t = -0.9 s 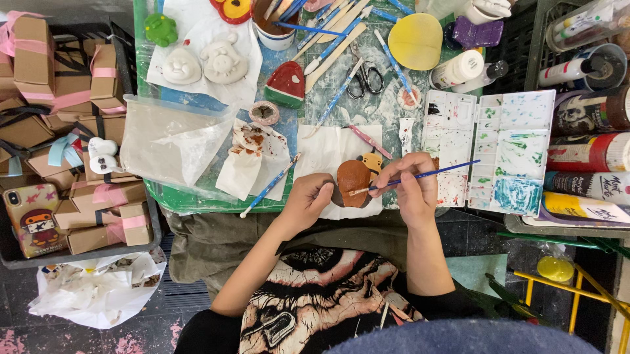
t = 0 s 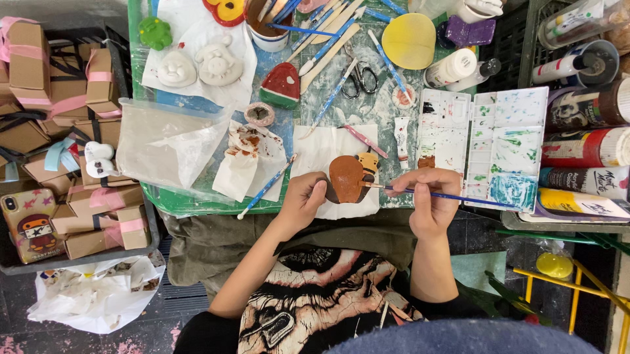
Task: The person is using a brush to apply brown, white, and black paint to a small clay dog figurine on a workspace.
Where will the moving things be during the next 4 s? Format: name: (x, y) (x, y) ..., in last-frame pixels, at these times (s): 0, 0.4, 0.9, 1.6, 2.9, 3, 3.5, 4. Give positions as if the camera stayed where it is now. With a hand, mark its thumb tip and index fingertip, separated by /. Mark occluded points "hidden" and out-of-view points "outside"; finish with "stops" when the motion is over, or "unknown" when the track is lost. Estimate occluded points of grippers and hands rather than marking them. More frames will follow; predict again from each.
dark blue paintbrush: (440, 195) (435, 203) (432, 212) (430, 186) (416, 195) (418, 196) (415, 198) (419, 190)
right hand: (422, 183)/(423, 176) (419, 190)/(420, 185) (412, 198)/(414, 195) (413, 182)/(414, 168) (389, 194)/(384, 185) (391, 195)/(384, 186) (387, 195)/(382, 186) (397, 186)/(394, 176)

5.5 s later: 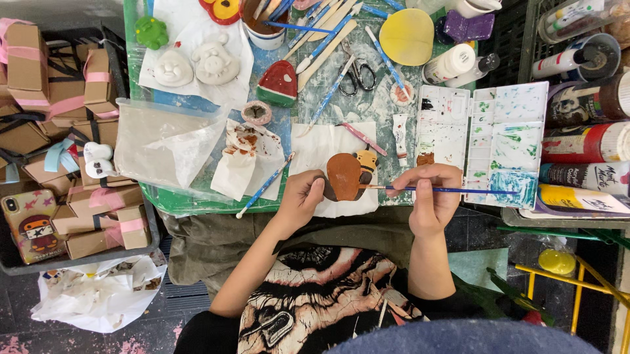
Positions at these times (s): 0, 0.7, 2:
dark blue paintbrush: (437, 190) (439, 192) (398, 212)
right hand: (425, 180)/(427, 173) (428, 180)/(428, 176) (376, 195)/(366, 189)

